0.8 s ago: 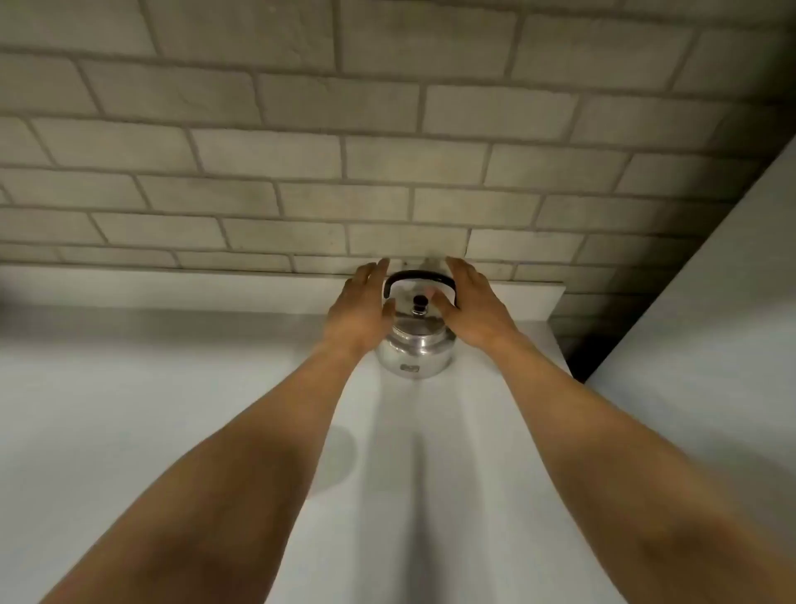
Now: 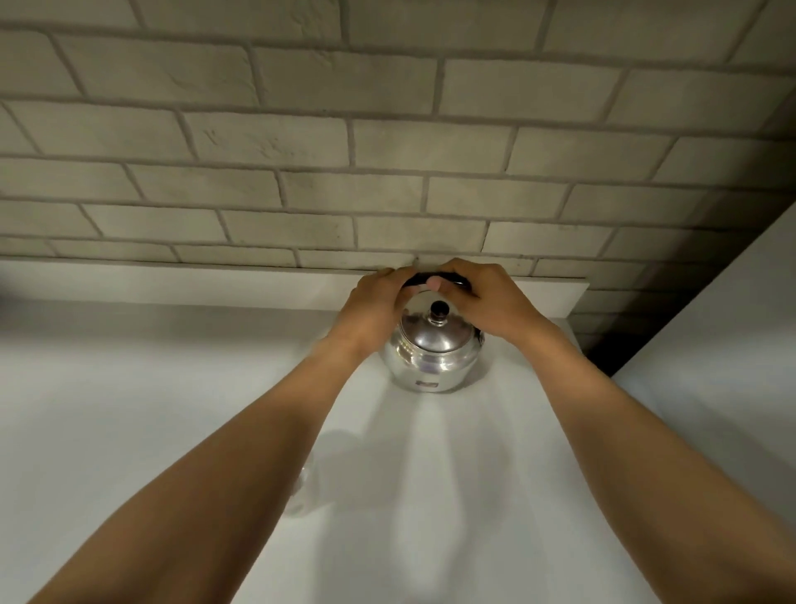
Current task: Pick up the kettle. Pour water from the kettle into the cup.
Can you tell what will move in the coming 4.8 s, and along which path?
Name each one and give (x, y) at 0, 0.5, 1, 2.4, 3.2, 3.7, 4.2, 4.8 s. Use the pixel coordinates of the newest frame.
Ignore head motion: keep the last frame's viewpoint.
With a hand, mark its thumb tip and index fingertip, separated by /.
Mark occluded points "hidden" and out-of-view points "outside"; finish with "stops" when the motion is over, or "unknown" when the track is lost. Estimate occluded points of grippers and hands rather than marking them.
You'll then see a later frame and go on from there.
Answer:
silver kettle with black handle: (433, 344) (434, 456) (426, 501) (428, 464) stops
left hand: (414, 284)/(420, 270) (415, 483)/(408, 435) (402, 546)/(394, 481) (382, 499)/(359, 431) (386, 496)/(359, 435) (386, 493)/(357, 432) (384, 496)/(355, 435) (379, 500)/(351, 438)
right hand: (433, 276)/(428, 279) (424, 374)/(421, 369) (387, 420)/(389, 408) (241, 418)/(268, 402) (237, 431)/(274, 413) (238, 430)/(275, 409) (238, 428)/(279, 404) (227, 432)/(275, 405)

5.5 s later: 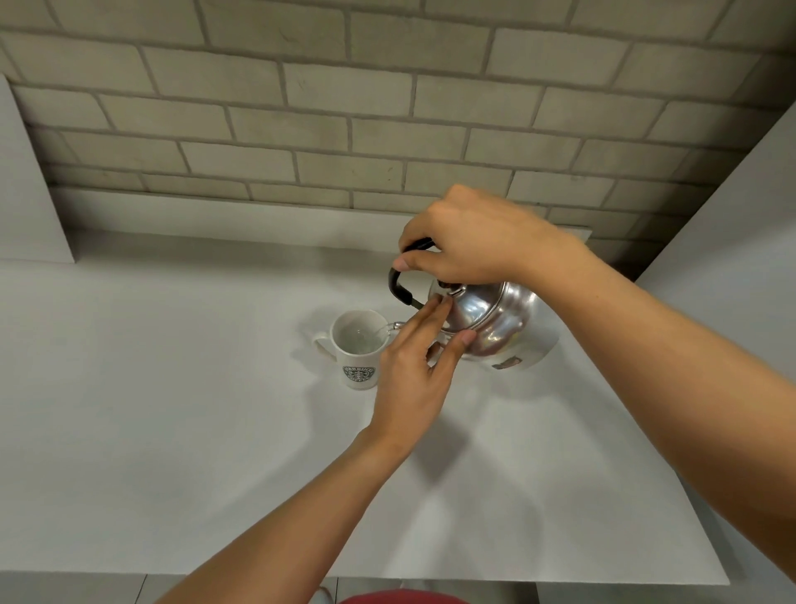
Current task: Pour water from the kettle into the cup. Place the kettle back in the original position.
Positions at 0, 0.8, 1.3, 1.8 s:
silver kettle with black handle: (491, 315) (487, 342) (455, 281) (437, 252)
left hand: (463, 331)/(443, 293) (459, 280)/(468, 253) (424, 233)/(442, 209) (414, 209)/(429, 196)
right hand: (390, 257)/(399, 255) (485, 270)/(478, 262) (500, 240)/(493, 235) (480, 228)/(467, 213)

